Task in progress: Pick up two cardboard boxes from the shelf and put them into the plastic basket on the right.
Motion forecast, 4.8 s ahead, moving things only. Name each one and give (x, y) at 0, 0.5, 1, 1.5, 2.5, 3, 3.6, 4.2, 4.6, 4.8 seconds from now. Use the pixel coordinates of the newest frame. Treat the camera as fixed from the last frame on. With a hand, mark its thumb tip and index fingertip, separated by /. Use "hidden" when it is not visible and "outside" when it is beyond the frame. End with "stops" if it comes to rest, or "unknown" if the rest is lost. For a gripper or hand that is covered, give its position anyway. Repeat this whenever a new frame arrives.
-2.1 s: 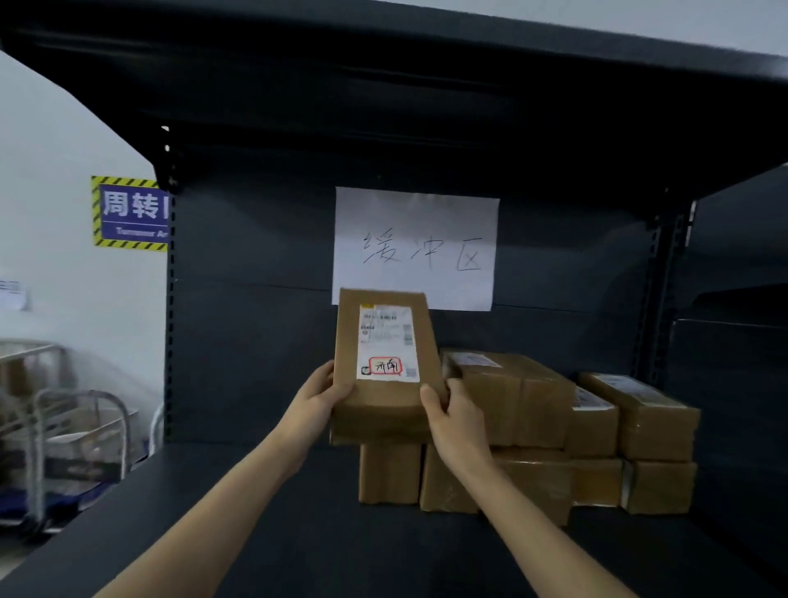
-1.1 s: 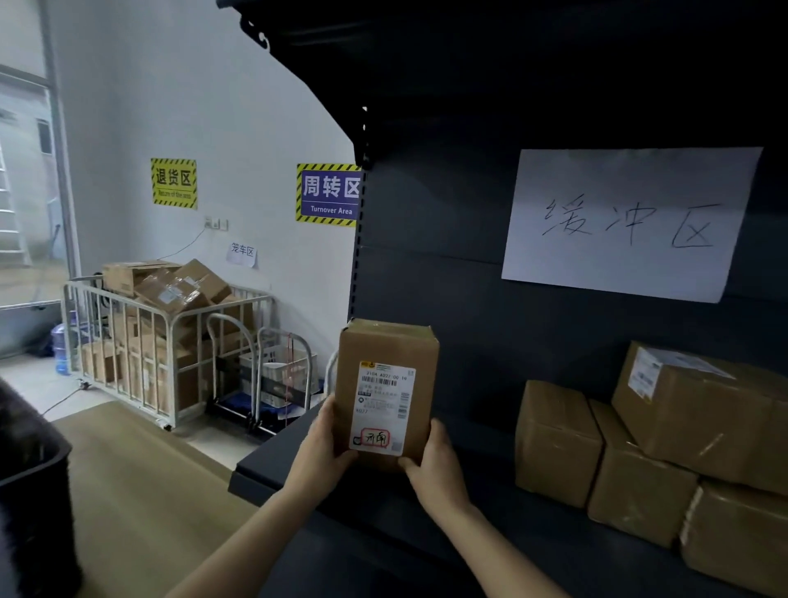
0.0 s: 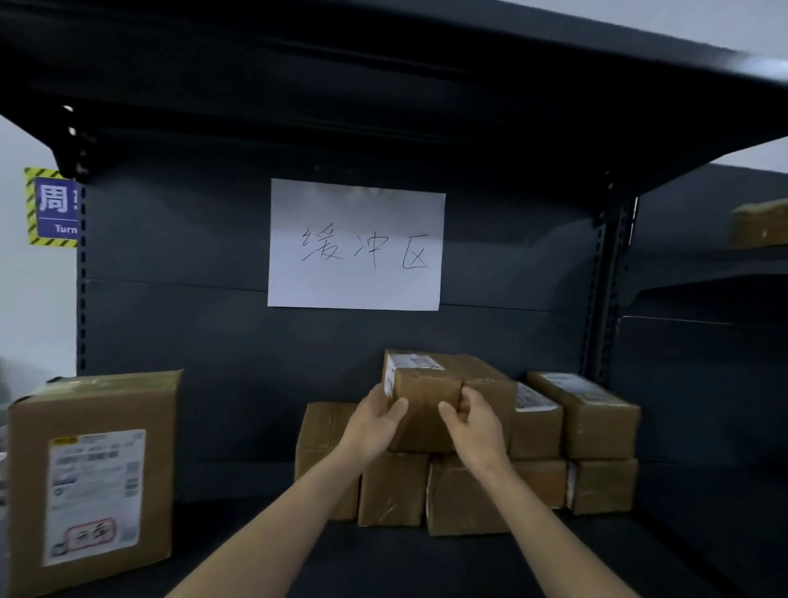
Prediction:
large flat cardboard box with white label: (96, 475) (96, 475) (96, 475) (96, 475) (96, 475) (97, 470) (76, 462) outside outside hidden
small taped cardboard box with sideways label: (421, 401) (381, 379) (337, 381) (264, 413) (233, 467) (233, 462) (233, 448) (140, 482) outside outside
left hand: (405, 396)/(385, 378) (351, 393)/(354, 387) (303, 421)/(296, 418) (228, 467)/(217, 458) (43, 558)/outside (78, 528)/(61, 492) (37, 498)/(38, 494) outside outside unknown
right hand: (441, 401)/(458, 382) (401, 376)/(413, 373) (342, 418)/(365, 389) (269, 449)/(294, 414) (231, 515)/(256, 475) (219, 507)/(242, 466) (232, 462)/(242, 442) (137, 506)/(150, 486) outside outside

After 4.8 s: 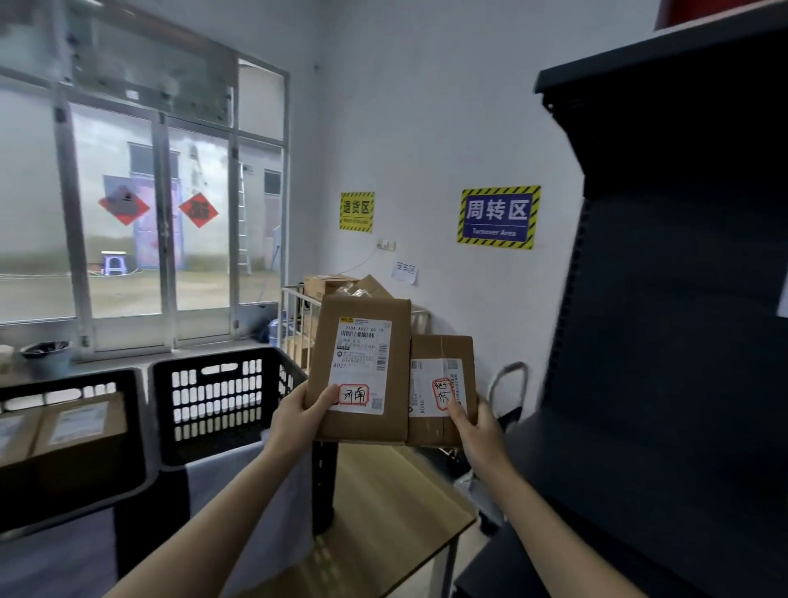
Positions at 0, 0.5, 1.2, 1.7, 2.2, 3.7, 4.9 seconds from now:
large flat cardboard box with white label: (361, 369) (242, 351) (215, 368) (209, 401) (204, 421) stops
small taped cardboard box with sideways label: (441, 390) (329, 365) (273, 366) (254, 400) (246, 415) stops
left hand: (336, 386)/(337, 386) (224, 370)/(225, 371) (200, 373)/(192, 389) (194, 416)/(187, 425) (188, 437)/(184, 443) (219, 439)/(196, 424) (224, 411)/(210, 399)
right hand: (447, 398)/(451, 389) (330, 371)/(337, 364) (276, 363)/(277, 362) (261, 400)/(263, 403) (253, 415)/(254, 419) (235, 422)/(235, 414) (263, 399)/(269, 391)

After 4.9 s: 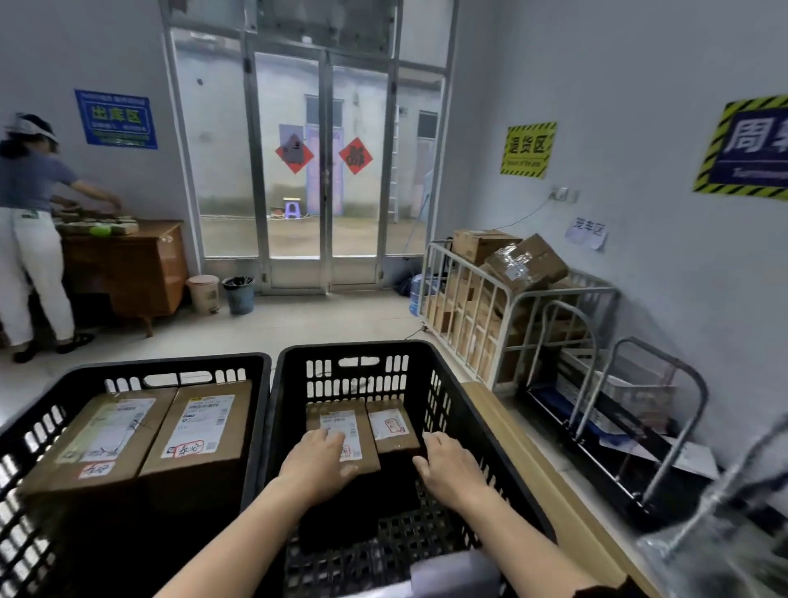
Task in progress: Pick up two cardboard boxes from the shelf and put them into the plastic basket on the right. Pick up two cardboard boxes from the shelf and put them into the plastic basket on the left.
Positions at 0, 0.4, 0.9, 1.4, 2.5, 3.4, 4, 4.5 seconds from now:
left hand: (358, 462)/(342, 431) (378, 523)/(365, 469) outside/(563, 593) unknown
right hand: (414, 452)/(422, 432) (457, 517)/(472, 481) outside unknown

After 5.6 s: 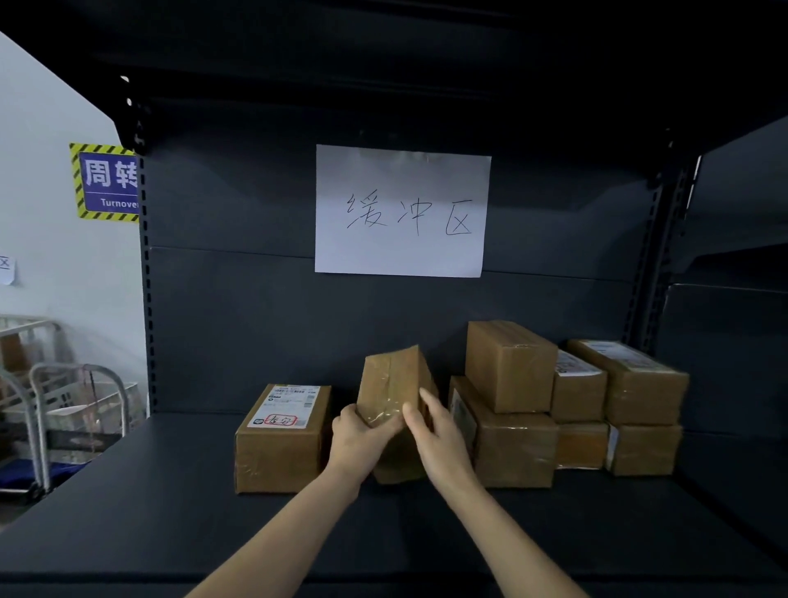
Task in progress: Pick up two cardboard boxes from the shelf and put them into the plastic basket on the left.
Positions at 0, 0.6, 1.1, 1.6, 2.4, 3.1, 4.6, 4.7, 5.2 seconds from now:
small cardboard box with red-marked label: (396, 407) (396, 443) (398, 418) (365, 428) (366, 423) (378, 434) hidden hidden hidden
left hand: (404, 411)/(363, 401) (386, 423)/(389, 394) (363, 415)/(358, 402) (238, 411)/(225, 407) (250, 426)/(272, 430) (254, 465)/(252, 425) unknown
right hand: (403, 404)/(417, 382) (418, 423)/(432, 428) (426, 420)/(429, 419) (392, 415)/(394, 426) (385, 422)/(387, 417) (399, 464)/(408, 433) unknown

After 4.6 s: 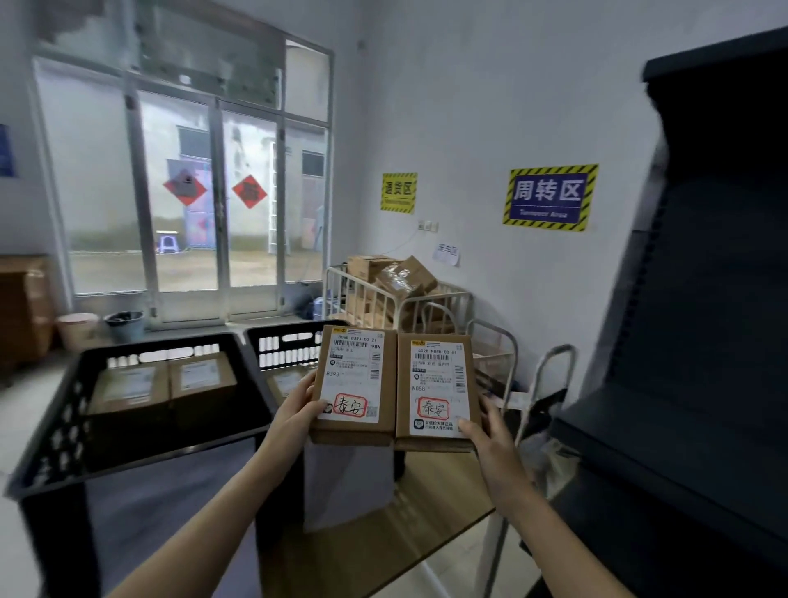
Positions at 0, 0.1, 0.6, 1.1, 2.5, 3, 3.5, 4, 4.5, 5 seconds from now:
small cardboard box with red-marked label: (356, 383) (311, 382) (154, 382) (106, 380) (135, 473) (135, 481) (136, 478) (140, 479) (135, 474) (135, 474)
small cardboard box with red-marked label: (436, 391) (393, 387) (249, 372) (193, 367) (202, 457) (200, 465) (199, 460) (197, 464) (199, 456) (199, 456)
left hand: (326, 401)/(328, 369) (282, 400)/(283, 369) (118, 405)/(120, 374) (76, 395)/(72, 375) (122, 497)/(107, 479) (121, 501)/(103, 484) (125, 504)/(119, 460) (126, 503)/(127, 462) (135, 490)/(131, 451) (151, 450)/(140, 413)
right hand: (455, 420)/(462, 392) (411, 416)/(419, 390) (270, 392)/(281, 368) (212, 376)/(222, 357) (209, 469)/(228, 450) (210, 479)/(225, 457) (206, 475)/(205, 439) (206, 482)/(195, 455) (205, 469)/(199, 439) (195, 439)/(202, 402)

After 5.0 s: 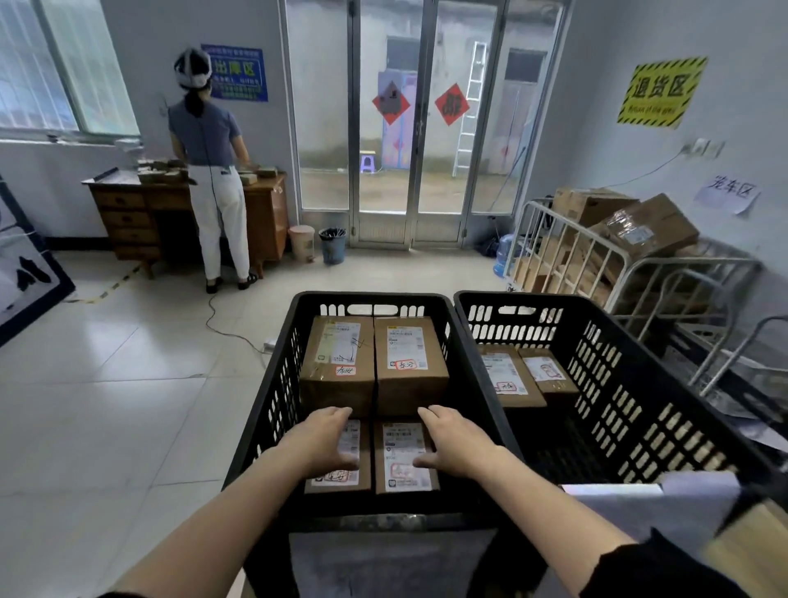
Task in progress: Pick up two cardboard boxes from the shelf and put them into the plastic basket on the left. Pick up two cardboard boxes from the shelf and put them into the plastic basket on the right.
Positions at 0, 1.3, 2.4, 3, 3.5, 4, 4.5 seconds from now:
left hand: (362, 461)/(352, 399) outside unknown
right hand: (409, 459)/(417, 401) outside unknown

